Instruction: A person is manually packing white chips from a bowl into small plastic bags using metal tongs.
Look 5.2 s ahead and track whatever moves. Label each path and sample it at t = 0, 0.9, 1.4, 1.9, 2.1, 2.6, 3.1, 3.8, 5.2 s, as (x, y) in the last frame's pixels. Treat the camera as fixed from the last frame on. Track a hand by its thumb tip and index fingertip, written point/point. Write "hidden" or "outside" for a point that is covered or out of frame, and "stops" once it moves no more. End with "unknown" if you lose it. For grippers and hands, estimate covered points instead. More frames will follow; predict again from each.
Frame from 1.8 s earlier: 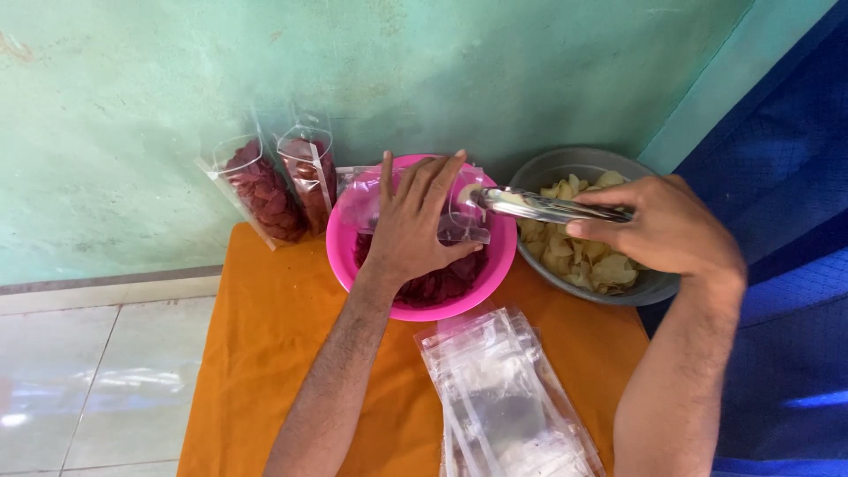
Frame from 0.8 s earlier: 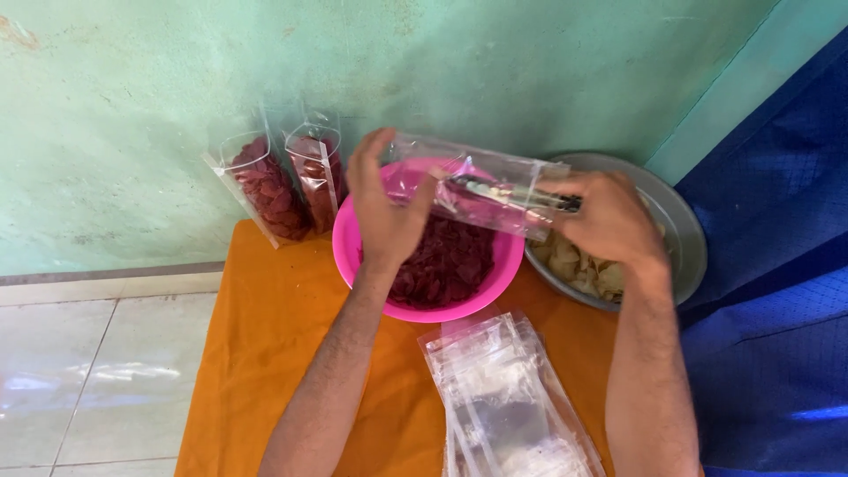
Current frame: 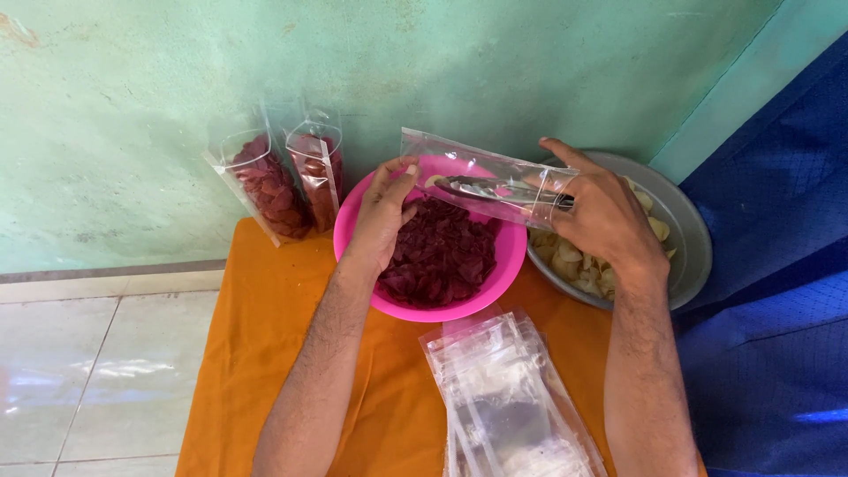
metal tongs: (506, 192) (510, 189) (513, 197) (518, 206) (512, 214) (657, 205) (639, 203) (636, 206) (678, 218)
clear plastic zip bag: (485, 180) (481, 180) (480, 181) (477, 188) (460, 202) (436, 199) (439, 203) (438, 205) (440, 211)
left hand: (415, 166)/(419, 158) (401, 169)/(403, 167) (400, 173)/(400, 175) (484, 256)/(503, 156) (466, 215)/(479, 159) (442, 242)/(450, 167) (461, 266)/(448, 165) (452, 255)/(451, 166) (436, 231)/(458, 192)
right hand: (543, 215)/(527, 180) (547, 212)/(542, 183) (548, 224)/(544, 198) (544, 232)/(537, 194) (545, 232)/(528, 201) (675, 228)/(701, 219) (658, 229)/(678, 223) (656, 228)/(678, 234) (741, 260)/(710, 219)

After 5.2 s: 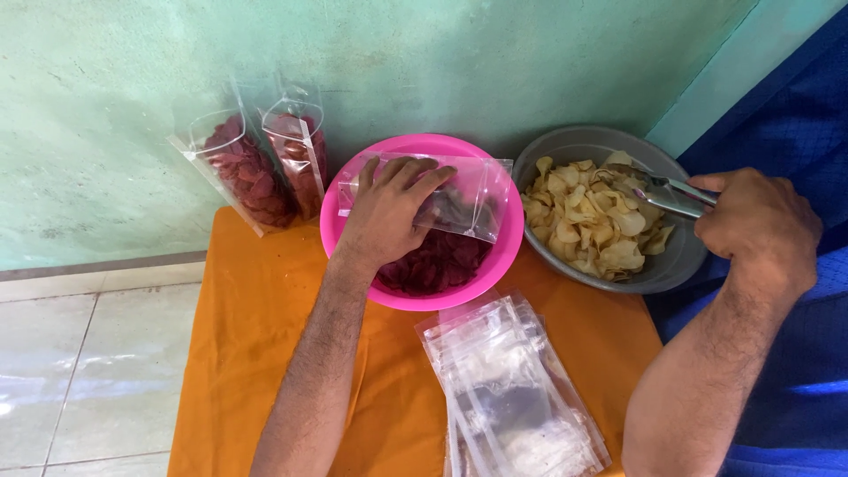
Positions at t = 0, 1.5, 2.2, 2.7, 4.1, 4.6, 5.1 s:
metal tongs: (673, 193) (614, 176) (603, 196) (522, 219) (570, 199) (514, 199) (519, 183)
clear plastic zip bag: (429, 193) (429, 175) (425, 163) (434, 163) (425, 185) (453, 197) (458, 176)
small yellowish chip: hidden (511, 150) (478, 222) (478, 222) hidden hidden hidden
left hand: (426, 215)/(447, 172) (434, 190)/(427, 164) (418, 186)/(412, 153) (426, 187)/(418, 154) (434, 183)/(434, 177) (467, 200)/(475, 188) (390, 151)/(364, 138)
right hand: (737, 234)/(706, 193) (668, 216)/(647, 153) (659, 238)/(638, 186) (580, 250)/(566, 232) (615, 238)/(604, 196) (558, 227)/(529, 184) (574, 218)/(549, 168)

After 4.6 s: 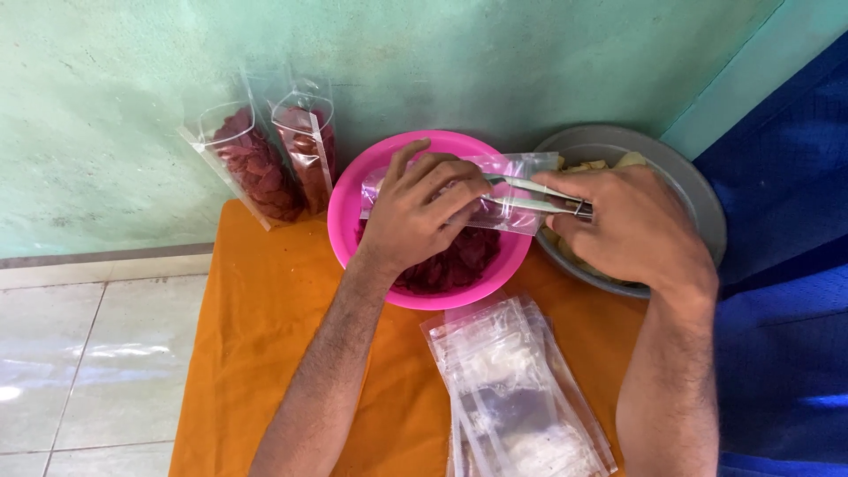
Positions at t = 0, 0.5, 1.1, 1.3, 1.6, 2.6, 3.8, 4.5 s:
metal tongs: (523, 195) (529, 179) (536, 182) (538, 194) (684, 187) (645, 149) (657, 197) (680, 233)
clear plastic zip bag: (461, 192) (466, 170) (482, 171) (473, 173) (440, 143) (442, 153) (428, 194) (426, 195)
small pale chip: hidden hidden (421, 161) (416, 165) (388, 161) (388, 164) (371, 199) (373, 204)
small yellowish chip: hidden hidden (420, 182) (414, 186) (391, 179) (391, 183) (372, 219) (375, 222)
left hand: (475, 195)/(484, 183) (398, 144)/(371, 130) (397, 145)/(399, 123) (393, 144)/(400, 129) (370, 139)/(368, 136) (371, 138)/(371, 137) (352, 176)/(350, 168) (354, 183)/(351, 178)
right hand: (568, 225)/(539, 180) (585, 216)/(560, 163) (585, 231)/(563, 158) (583, 237)/(567, 169) (734, 241)/(724, 187) (684, 198)/(688, 150) (676, 239)/(714, 238) (706, 274)/(719, 263)

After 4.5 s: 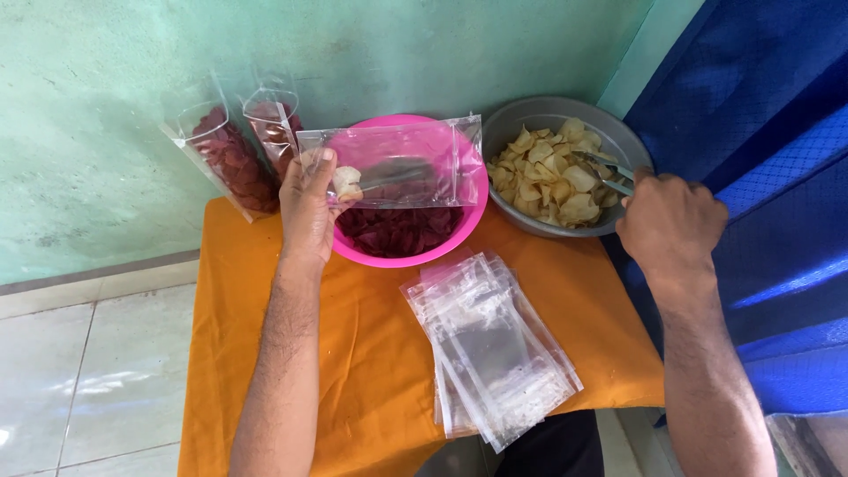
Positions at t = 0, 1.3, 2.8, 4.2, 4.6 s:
metal tongs: (612, 172) (626, 212) (546, 188) (471, 193) (569, 184)
clear plastic zip bag: (392, 163) (396, 165) (387, 155) (420, 183) (414, 164)
round pale chip: hidden (581, 176) (475, 154) (384, 186) (386, 176)
left hand: (327, 157)/(324, 155) (330, 158)/(325, 155) (319, 155)/(320, 156) (381, 222)/(311, 125) (378, 198)/(319, 120)
right hand: (637, 204)/(646, 192) (647, 243)/(672, 230) (574, 225)/(574, 195) (500, 219)/(500, 188) (592, 218)/(591, 169)

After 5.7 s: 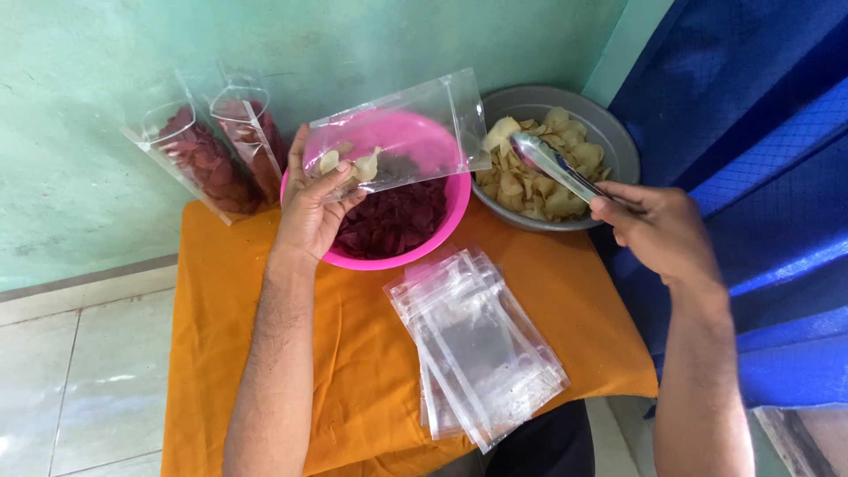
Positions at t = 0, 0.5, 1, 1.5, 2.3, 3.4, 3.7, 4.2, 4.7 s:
metal tongs: (563, 172) (582, 176) (469, 187) (440, 166) (442, 162) (445, 183) (438, 180) (576, 167) (568, 191)
clear plastic zip bag: (398, 134) (398, 138) (422, 174) (400, 157) (413, 157) (399, 171) (403, 168) (364, 117) (370, 163)
oval pale chip: (501, 134) (505, 125) (389, 163) (355, 144) (372, 153) hidden hidden hidden hidden
left hand: (341, 171)/(302, 126) (342, 172)/(303, 121) (345, 167)/(334, 123) (307, 148)/(331, 129) (341, 169)/(326, 148) (310, 158)/(313, 163) (325, 164)/(324, 161) (279, 149)/(284, 150) (282, 151)/(296, 163)
right hand: (597, 204)/(600, 188) (623, 206)/(611, 190) (512, 203)/(507, 184) (471, 188)/(472, 162) (458, 212)/(454, 140) (475, 215)/(474, 166) (462, 215)/(459, 164) (605, 203)/(621, 177) (584, 224)/(608, 210)

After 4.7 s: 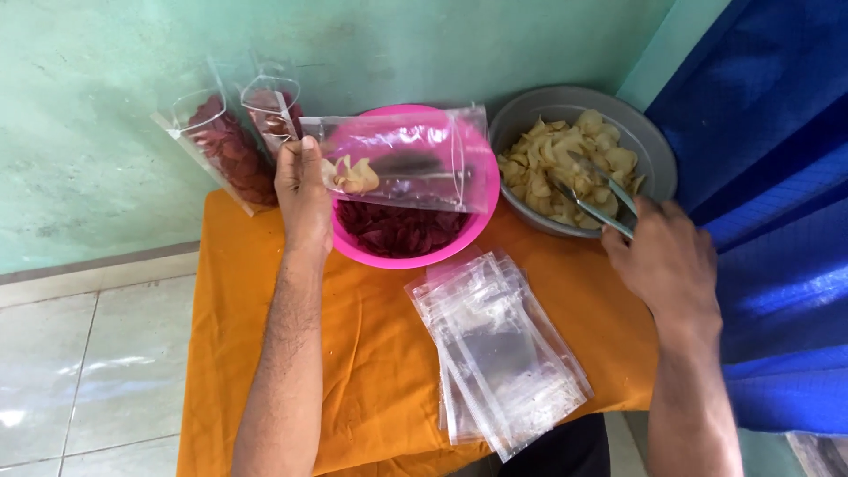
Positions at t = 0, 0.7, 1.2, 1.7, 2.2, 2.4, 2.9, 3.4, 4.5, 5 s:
metal tongs: (599, 196) (615, 189) (605, 200) (603, 187) (603, 172) (575, 189) (494, 193) (485, 197) (594, 211) (631, 183)
clear plastic zip bag: (395, 159) (396, 142) (395, 142) (396, 142) (397, 142) (400, 143) (440, 181) (428, 184) (410, 169) (410, 142)
large round pale chip: hidden hidden hidden hidden (545, 116) (511, 144) (409, 161) (393, 168) (376, 178) (380, 166)
left hand: (307, 144)/(321, 157) (305, 145)/(321, 154) (301, 146)/(315, 151) (299, 145)/(314, 154) (301, 143)/(316, 152) (302, 142)/(323, 145) (344, 154)/(357, 157) (343, 155)/(350, 144) (327, 150)/(326, 137) (329, 152)/(324, 142)
right hand: (614, 230)/(640, 217) (628, 216)/(650, 198) (627, 224)/(638, 207) (614, 210)/(630, 214) (636, 209)/(643, 195) (623, 228)/(619, 215) (520, 224)/(534, 193) (511, 246)/(528, 199) (615, 257)/(624, 207) (646, 212)/(669, 197)

